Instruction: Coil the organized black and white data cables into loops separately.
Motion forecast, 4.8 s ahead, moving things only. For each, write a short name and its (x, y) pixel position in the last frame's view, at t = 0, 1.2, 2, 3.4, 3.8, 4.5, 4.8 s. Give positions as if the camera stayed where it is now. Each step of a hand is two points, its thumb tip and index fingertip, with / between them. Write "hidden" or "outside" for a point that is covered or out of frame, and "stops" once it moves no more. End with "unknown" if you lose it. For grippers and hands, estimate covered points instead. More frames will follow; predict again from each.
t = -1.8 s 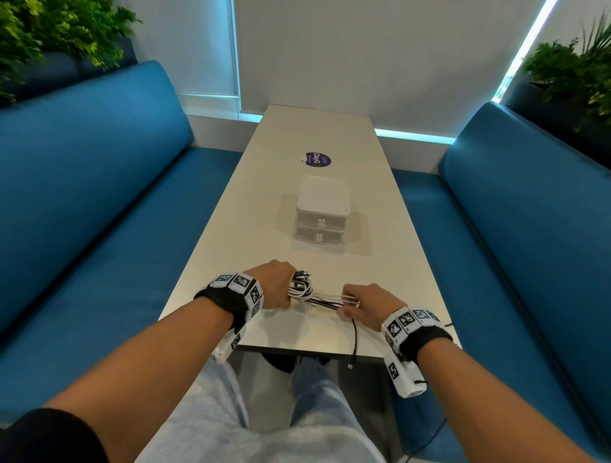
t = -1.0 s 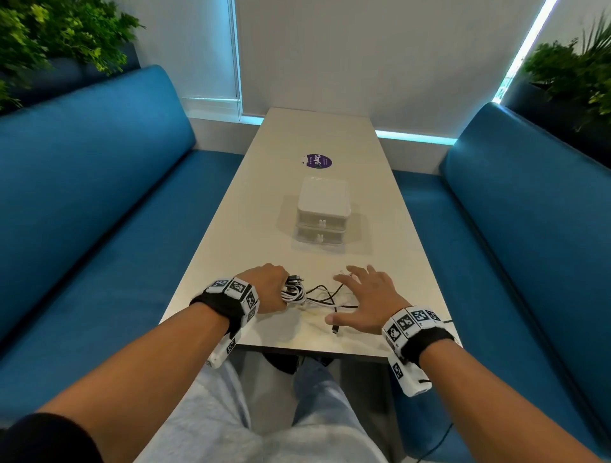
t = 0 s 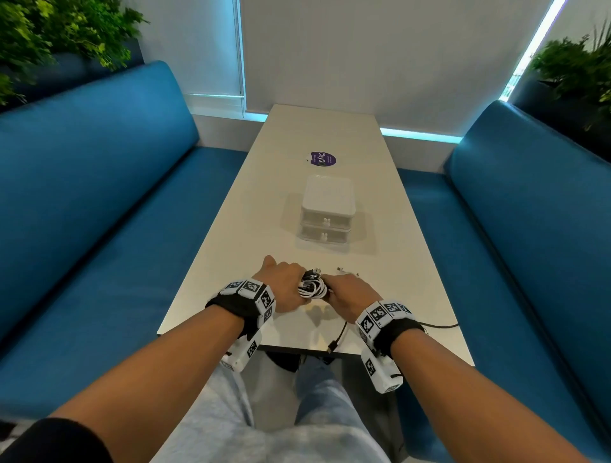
bundle of black and white cables: (312, 285) (306, 265) (315, 268) (310, 273) (313, 278) (311, 273) (316, 272)
left hand: (309, 295)/(300, 288) (327, 271)/(306, 285) (322, 278)/(319, 272) (319, 287)/(317, 276) (307, 297)/(304, 289) (308, 289)/(304, 283) (320, 285)/(311, 286)
right hand: (315, 290)/(320, 292) (318, 287)/(314, 295) (308, 300)/(312, 300) (321, 282)/(323, 289) (330, 282)/(328, 288) (338, 294)/(325, 290) (339, 295)/(331, 293)

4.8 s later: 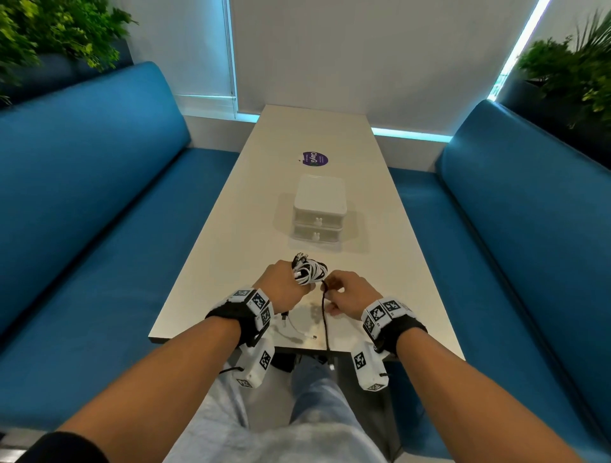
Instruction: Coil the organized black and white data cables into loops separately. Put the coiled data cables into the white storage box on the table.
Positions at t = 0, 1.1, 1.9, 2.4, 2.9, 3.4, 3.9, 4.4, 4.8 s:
bundle of black and white cables: (308, 271) (323, 312) (312, 298) (316, 294) (311, 281) (313, 281) (319, 279) (318, 276) (325, 252)
left hand: (313, 284)/(303, 285) (311, 299)/(319, 284) (294, 297)/(300, 291) (297, 286)/(307, 276) (303, 284)/(300, 276) (301, 284)/(302, 283) (305, 283)/(308, 284) (305, 280)/(305, 283) (315, 271)/(306, 236)
right hand: (331, 294)/(323, 292) (311, 325)/(312, 311) (300, 324)/(313, 298) (309, 316)/(316, 303) (316, 287)/(319, 284) (321, 285)/(322, 286) (326, 279)/(326, 278) (323, 279)/(325, 279) (335, 259)/(335, 257)

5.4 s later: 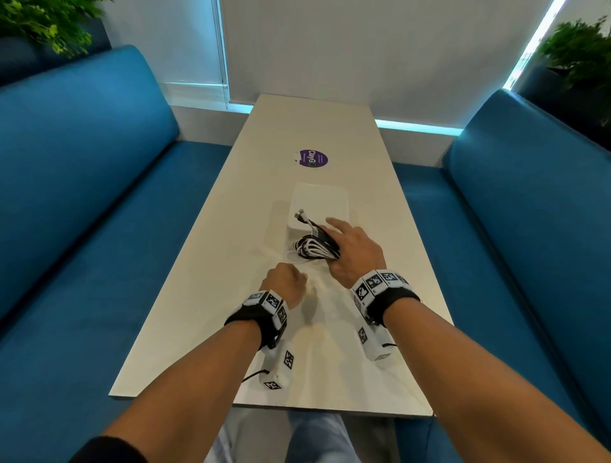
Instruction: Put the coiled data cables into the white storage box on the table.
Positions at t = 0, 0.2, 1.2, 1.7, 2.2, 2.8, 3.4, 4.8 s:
bundle of black and white cables: (317, 245) (318, 245) (310, 268) (310, 270) (308, 269) (325, 320) (312, 315) (303, 300)
white storage box with clear drawers: (318, 216) (319, 218) (320, 244) (320, 243) (321, 244) (321, 252) (320, 251) (317, 247)
left hand: (305, 277)/(301, 291) (308, 276)/(307, 290) (319, 296)/(304, 300) (293, 295)/(283, 304) (298, 340)/(286, 320) (273, 296)/(289, 253) (308, 311)/(301, 261) (291, 288)/(295, 258)
right hand: (331, 257)/(319, 227) (328, 254)/(321, 235) (323, 279)/(323, 268) (317, 281)/(322, 268) (314, 281)/(322, 266) (356, 325)/(357, 321) (334, 314)/(339, 324) (304, 312)/(317, 303)

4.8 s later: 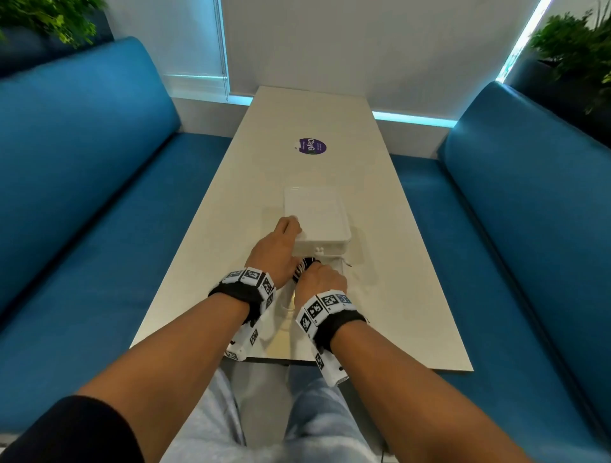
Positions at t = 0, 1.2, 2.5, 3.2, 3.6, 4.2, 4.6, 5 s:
bundle of black and white cables: (305, 269) (316, 278) (319, 283) (319, 282) (317, 283) (321, 276) (319, 270) (319, 269)
left hand: (293, 258)/(297, 230) (295, 262)/(297, 224) (303, 269)/(308, 226) (314, 274)/(308, 227) (313, 270)/(307, 227) (316, 282)/(308, 228) (326, 284)/(307, 224) (313, 279)/(307, 225)
right hand: (306, 279)/(317, 272) (323, 275)/(356, 265) (336, 265)/(336, 282) (333, 269)/(344, 282) (321, 270)/(342, 286) (321, 282)/(342, 279) (318, 272)/(339, 271) (311, 282)/(338, 266)

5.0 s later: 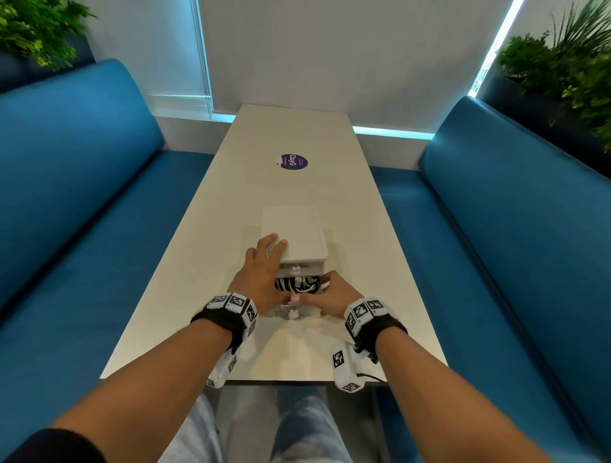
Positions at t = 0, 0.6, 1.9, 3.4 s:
left hand: (292, 295)/(284, 242) (296, 298)/(282, 239) (265, 269)/(282, 240) (275, 286)/(264, 249)
right hand: (289, 299)/(318, 281) (295, 293)/(319, 279) (304, 279)/(318, 281) (310, 289)/(320, 279)

